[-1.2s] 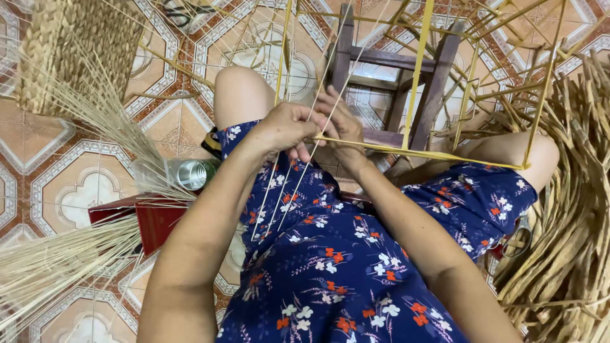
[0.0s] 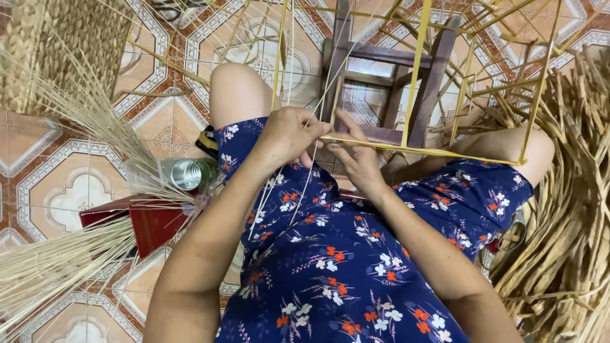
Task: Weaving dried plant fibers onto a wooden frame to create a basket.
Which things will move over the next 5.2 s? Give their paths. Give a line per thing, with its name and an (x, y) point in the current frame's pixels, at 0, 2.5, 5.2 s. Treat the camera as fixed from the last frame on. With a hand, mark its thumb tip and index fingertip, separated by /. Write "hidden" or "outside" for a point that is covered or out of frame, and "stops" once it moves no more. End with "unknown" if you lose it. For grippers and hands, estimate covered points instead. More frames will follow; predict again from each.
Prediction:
yellow rectangular basket frame: (417, 62) (420, 45) (411, 53)
flat tan fiber strip: (334, 139) (352, 73) (340, 73)
thin pale reed: (333, 110) (311, 138) (314, 108)

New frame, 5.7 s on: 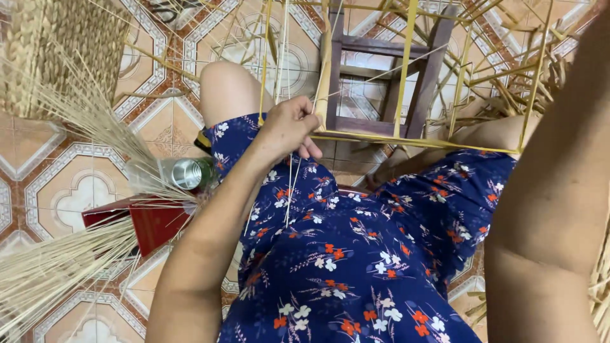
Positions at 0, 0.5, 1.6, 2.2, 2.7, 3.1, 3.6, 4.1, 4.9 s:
yellow rectangular basket frame: (408, 52) (404, 50) (401, 51) (402, 46) (401, 51) (401, 52) (408, 53) (402, 50) (394, 46)
flat tan fiber strip: (326, 71) (322, 74) (319, 69) (325, 67) (324, 71) (321, 73) (351, 154) (349, 73) (379, 126)
thin pale reed: (289, 86) (289, 80) (285, 73) (291, 66) (318, 71) stops
thin pale reed: (381, 76) (364, 83) (329, 92) (338, 97) (329, 102) (328, 108) (323, 93) (327, 91) (340, 90)
left hand: (319, 117)/(314, 121) (314, 117)/(311, 120) (315, 117)/(309, 111) (314, 118)/(309, 110) (311, 120)/(317, 113) (312, 122)/(321, 121) (323, 122)/(322, 125) (325, 125)/(320, 124) (319, 137)/(321, 113)

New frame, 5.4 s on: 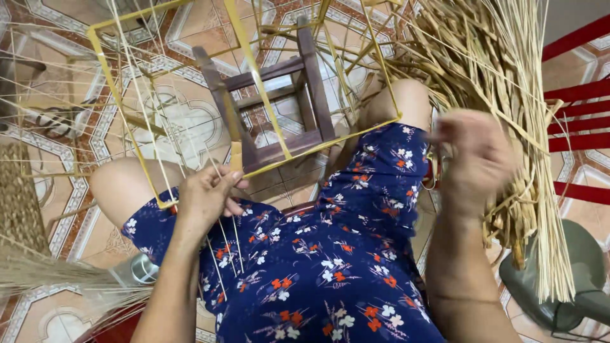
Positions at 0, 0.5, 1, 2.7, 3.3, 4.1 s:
yellow rectangular basket frame: (250, 65) (261, 68) (257, 75) (252, 87) stops
flat tan fiber strip: (232, 119) (226, 98) (221, 92) (201, 110) stops
thin pale reed: (215, 170) (220, 164) (218, 167) (199, 143) stops
pair of thin pale reeds: hidden (604, 115) (560, 31) (350, 126) (255, 184) (237, 105)
left hand: (237, 173)/(239, 180) (240, 171)/(241, 177) (236, 173)/(239, 179) (364, 205)/(383, 186) (229, 138)/(254, 131) (250, 96)/(253, 130)
right hand: (460, 126)/(442, 121) (576, 160)/(570, 154) (565, 59)/(560, 53) unknown

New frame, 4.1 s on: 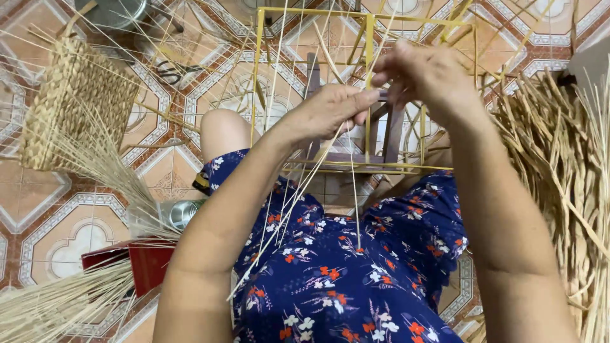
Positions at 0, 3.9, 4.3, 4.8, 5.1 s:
flat tan fiber strip: (338, 78) (331, 104) (329, 104) (334, 104) (335, 104)
pair of thin pale reeds: (357, 100) (367, 106) (359, 123) (340, 118) (339, 122)
left hand: (375, 96)/(359, 126) (318, 152)/(313, 156) stops

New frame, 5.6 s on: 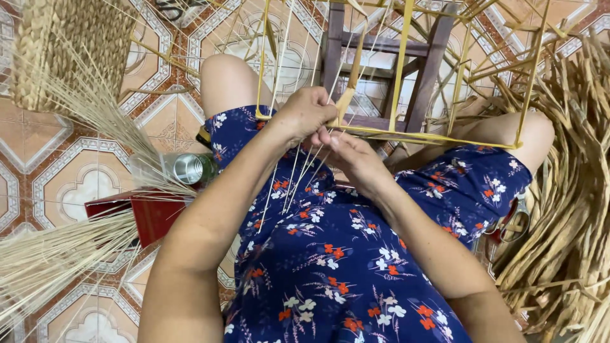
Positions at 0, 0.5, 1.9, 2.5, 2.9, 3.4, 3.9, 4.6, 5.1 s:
yellow rectangular basket frame: (402, 48) (397, 48) (397, 54) (399, 54) (397, 56) (395, 61) (399, 49) stops
flat tan fiber strip: (357, 57) (350, 58) (347, 63) (348, 58) (347, 61) stops
pair of thin pale reeds: (357, 91) (340, 121) (337, 135) (337, 133) (337, 135) (338, 141) (335, 135) stops
right hand: (331, 142)/(317, 140) (332, 146)/(325, 160) (334, 176)/(316, 166) (351, 166)/(336, 176) (334, 178)/(331, 189) (338, 192)/(335, 200) (337, 136)/(325, 142) (332, 140)/(324, 145) (331, 142)/(322, 147)

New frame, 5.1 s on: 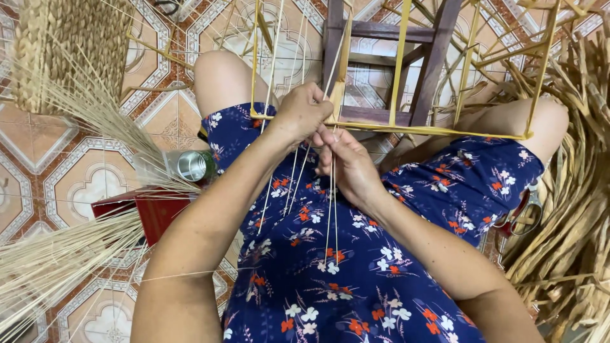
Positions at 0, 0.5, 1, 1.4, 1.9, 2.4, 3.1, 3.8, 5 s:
yellow rectangular basket frame: (402, 40) (401, 39) (402, 38) (401, 37) (404, 40) (405, 39) (404, 38) (409, 34) (413, 17)
flat tan fiber strip: (345, 52) (342, 57) (344, 70) (362, 113) (353, 135) (394, 147) (356, 137) (399, 67) (381, 68)
left hand: (330, 105)/(325, 106) (329, 108)/(323, 99) (331, 107)/(340, 109) (338, 109)/(337, 115) (339, 106)/(338, 117) (343, 122)/(339, 113) (338, 110)/(339, 121) (345, 114)/(344, 112) (353, 118)/(349, 129)
right hand: (332, 135)/(323, 141) (347, 123)/(327, 122) (342, 91)/(326, 95) (352, 125)/(349, 135) (345, 135)/(348, 123) (385, 123)/(369, 134) (365, 136)/(358, 134) (427, 60)/(399, 62) outside

